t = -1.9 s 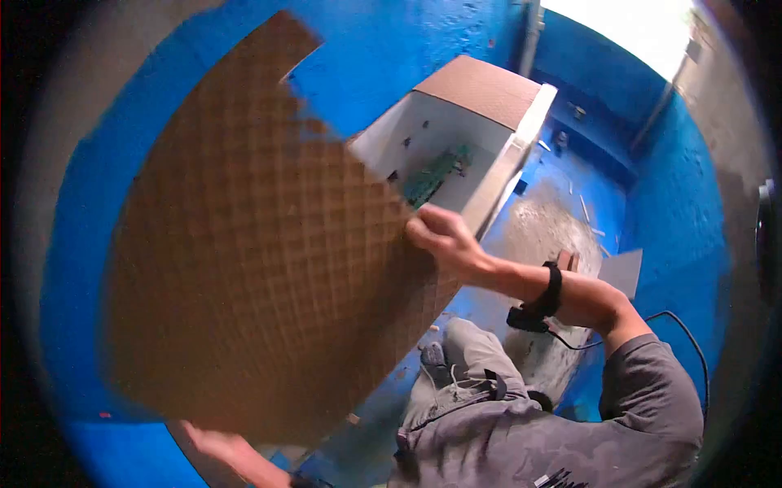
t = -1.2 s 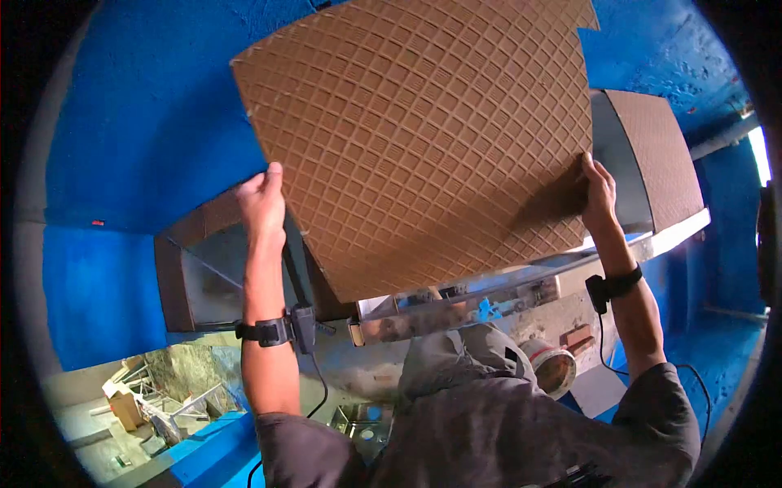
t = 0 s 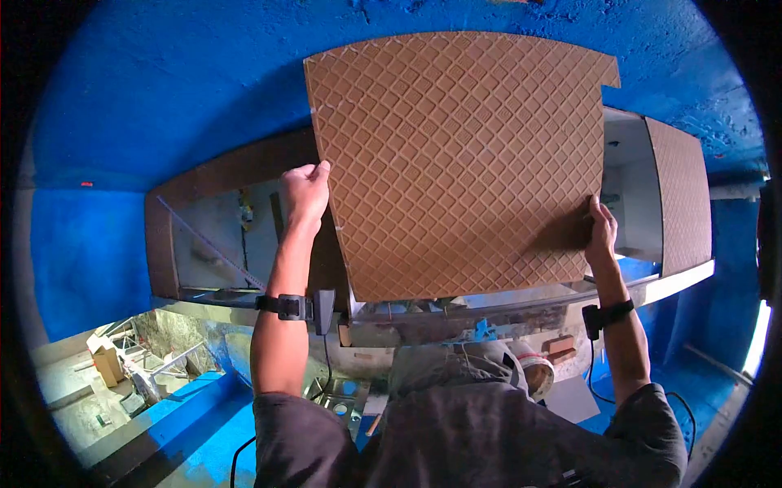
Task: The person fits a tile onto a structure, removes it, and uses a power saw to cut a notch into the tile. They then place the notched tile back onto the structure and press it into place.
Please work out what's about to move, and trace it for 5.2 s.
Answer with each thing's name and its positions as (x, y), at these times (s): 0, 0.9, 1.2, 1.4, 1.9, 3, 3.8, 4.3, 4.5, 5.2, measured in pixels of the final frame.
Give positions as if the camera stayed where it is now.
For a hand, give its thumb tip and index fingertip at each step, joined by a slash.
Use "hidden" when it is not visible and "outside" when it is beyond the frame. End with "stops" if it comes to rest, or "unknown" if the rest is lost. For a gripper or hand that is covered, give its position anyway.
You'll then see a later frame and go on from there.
brown tile with notched edge: (462, 161) (462, 169) (463, 173) (462, 175) (462, 180) (464, 187) (465, 192) (459, 198) (461, 188) (443, 190)
left hand: (326, 163)/(324, 184) (322, 163)/(312, 188) (320, 165)/(312, 189) (320, 165)/(313, 190) (320, 169)/(315, 191) (325, 171)/(318, 183) (312, 355)/(320, 367) (354, 364)/(361, 348) (366, 375)/(368, 358) (380, 376)/(379, 361)
right hand: (595, 197)/(586, 201) (600, 203)/(589, 208) (600, 204)/(591, 211) (600, 205)/(590, 212) (601, 203)/(591, 212) (602, 204)/(596, 221) (597, 203)/(592, 214) (581, 172)/(578, 195) (591, 174)/(584, 194) (574, 175)/(558, 193)

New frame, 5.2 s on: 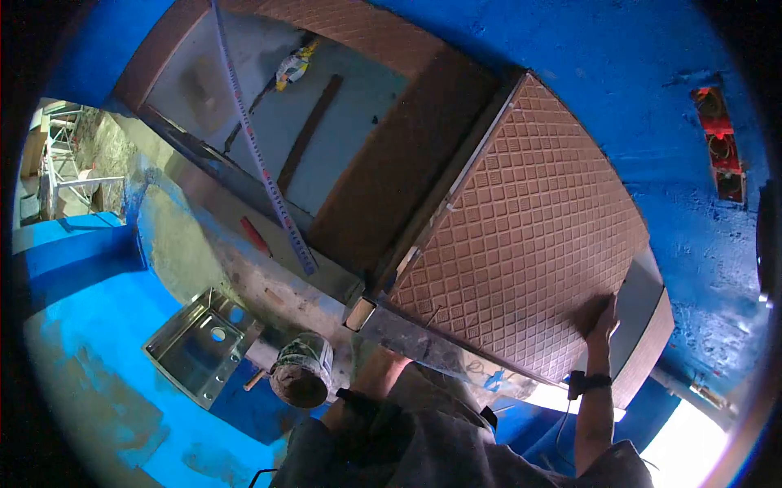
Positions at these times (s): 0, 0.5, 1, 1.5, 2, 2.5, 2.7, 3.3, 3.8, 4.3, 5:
brown tile with notched edge: (532, 232) (528, 231) (528, 233) (528, 234) (528, 231) (538, 246) (538, 250) (534, 245) (532, 228) (539, 230) (540, 236)
left hand: (413, 350)/(417, 335) (416, 350)/(420, 334) (423, 341)/(423, 327) (418, 348)/(422, 335) (419, 347)/(422, 331) (398, 359)/(394, 366) (351, 308)/(351, 305) (395, 297)/(418, 285) (403, 312)/(411, 302) (409, 338)/(413, 328) (405, 352)/(406, 342)
right hand: (617, 294)/(603, 296) (608, 292)/(595, 292) (608, 290)/(596, 292) (607, 292)/(595, 292) (606, 293)/(594, 293) (581, 334)/(573, 339) (580, 345)/(570, 347) (574, 348)/(566, 348) (611, 302)/(599, 305) (614, 294)/(600, 302) (613, 297)/(598, 298)

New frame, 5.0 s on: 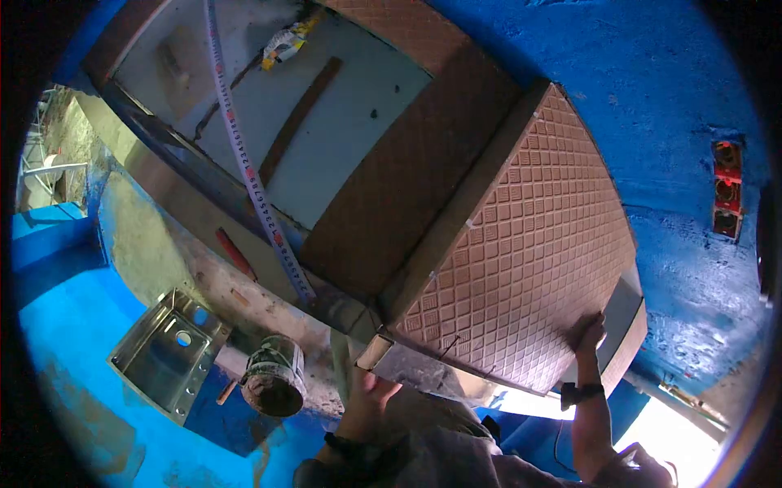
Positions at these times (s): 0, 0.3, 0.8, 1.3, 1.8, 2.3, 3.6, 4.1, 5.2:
brown tile with notched edge: (535, 250) (533, 246) (530, 244) (536, 262) (552, 245) stops
brown rectangular tile: (626, 348) (626, 348) (626, 348) (626, 348) (626, 348) (626, 348) (617, 361) (617, 355) (613, 353)
left hand: (397, 390)/(397, 379) (392, 387)/(384, 361) (392, 373)/(405, 375) (398, 336)/(399, 329) (361, 371)/(353, 364) (550, 431)/(555, 420) (615, 351)/(605, 350) (617, 351)/(604, 347) (614, 348)/(601, 345)
right hand: (603, 313)/(588, 314) (602, 312)/(586, 316) (600, 312)/(586, 324) (572, 349)/(572, 348) (568, 435)/(573, 430) (479, 466)/(474, 466) (626, 390)/(624, 389) (626, 382)/(622, 382) (625, 379)/(622, 380)

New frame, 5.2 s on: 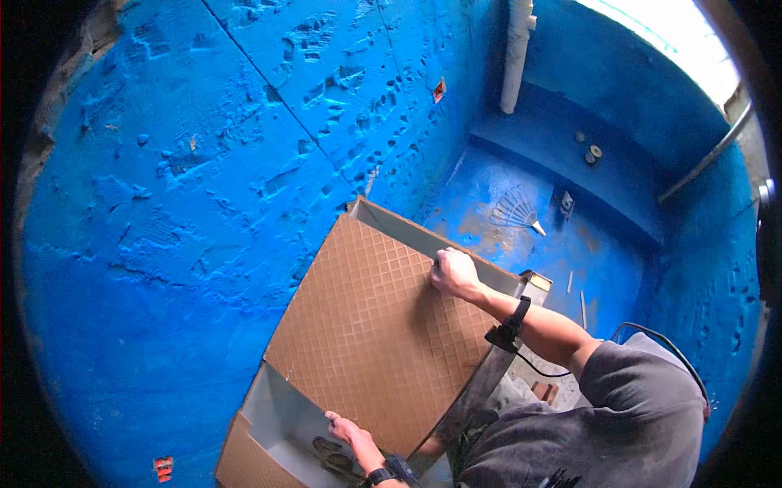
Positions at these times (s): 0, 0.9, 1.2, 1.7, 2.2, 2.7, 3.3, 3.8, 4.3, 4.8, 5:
brown rectangular tile: (376, 329) (357, 357) (345, 370) (337, 390) (320, 422) outside outside outside outside hidden hidden
left hand: (326, 412)/(334, 416) (308, 426)/(316, 428) (301, 435)/(307, 437) (291, 448)/(301, 448) outside outside unknown
right hand: (435, 265)/(442, 265) (410, 298)/(422, 301) (389, 322)/(398, 323) (381, 338)/(389, 338) (358, 371)/(365, 370) (334, 443)/(336, 444) outside outside outside outside outside

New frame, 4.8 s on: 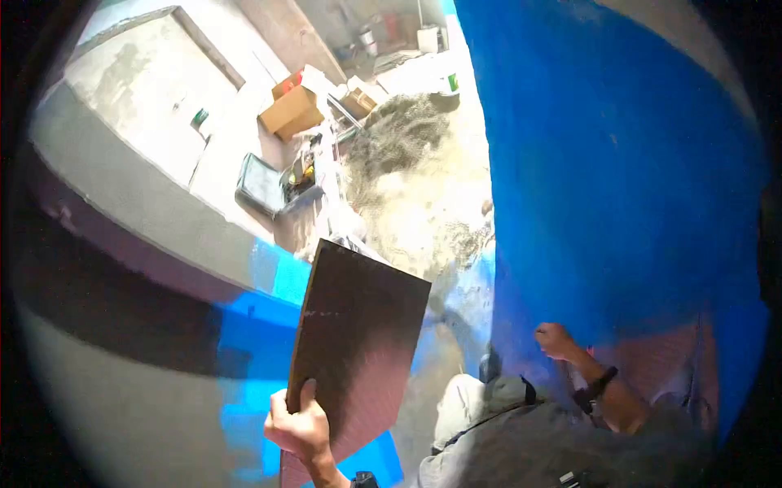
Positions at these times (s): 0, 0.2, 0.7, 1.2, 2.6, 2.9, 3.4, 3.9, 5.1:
brown rectangular tile: (354, 354) (353, 202) (375, 71) (410, 29) hidden hidden hidden hidden (596, 93)
left hand: (310, 383)/(295, 394) (310, 223)/(295, 237) (355, 72)/(346, 72) (384, 25)/(378, 24) unknown
right hand: (535, 338)/(537, 337) (486, 251)/(490, 252) (443, 150)/(448, 157) (435, 39)/(446, 34) unknown

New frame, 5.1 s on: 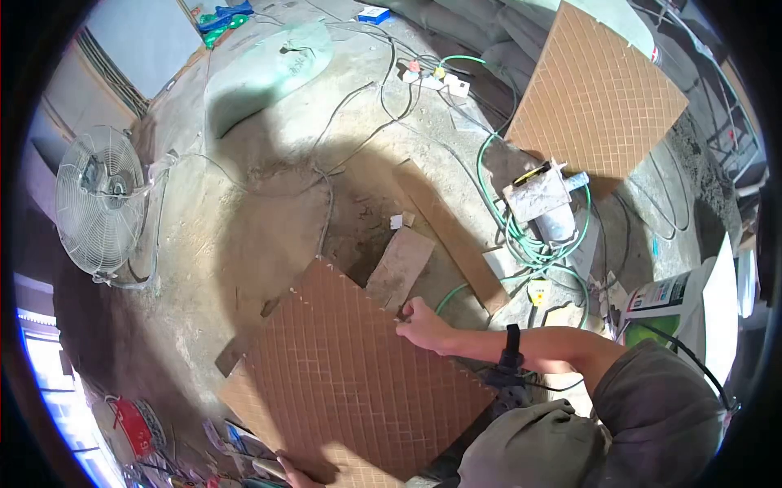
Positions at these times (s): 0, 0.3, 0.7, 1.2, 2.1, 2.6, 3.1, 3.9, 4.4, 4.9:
brown rectangular tile: (348, 384) (353, 376) (360, 370) (357, 368) (347, 378) (350, 378) (348, 379) (345, 379) (343, 380) (338, 384)
handheld power saw: (545, 201) (545, 201) (546, 202) (541, 214) (338, 240) (333, 235) (334, 236) (333, 239) stops
left hand: (277, 452)/(287, 445) (283, 448)/(294, 444) (281, 441)/(299, 439) (282, 450)/(295, 446) (278, 451)/(292, 445) (283, 451)/(308, 456) stops
right hand: (398, 326)/(407, 313) (405, 319)/(413, 305) (577, 176)/(582, 183) (568, 189)/(563, 192) (323, 269)/(328, 265) (314, 266)/(318, 260) stops

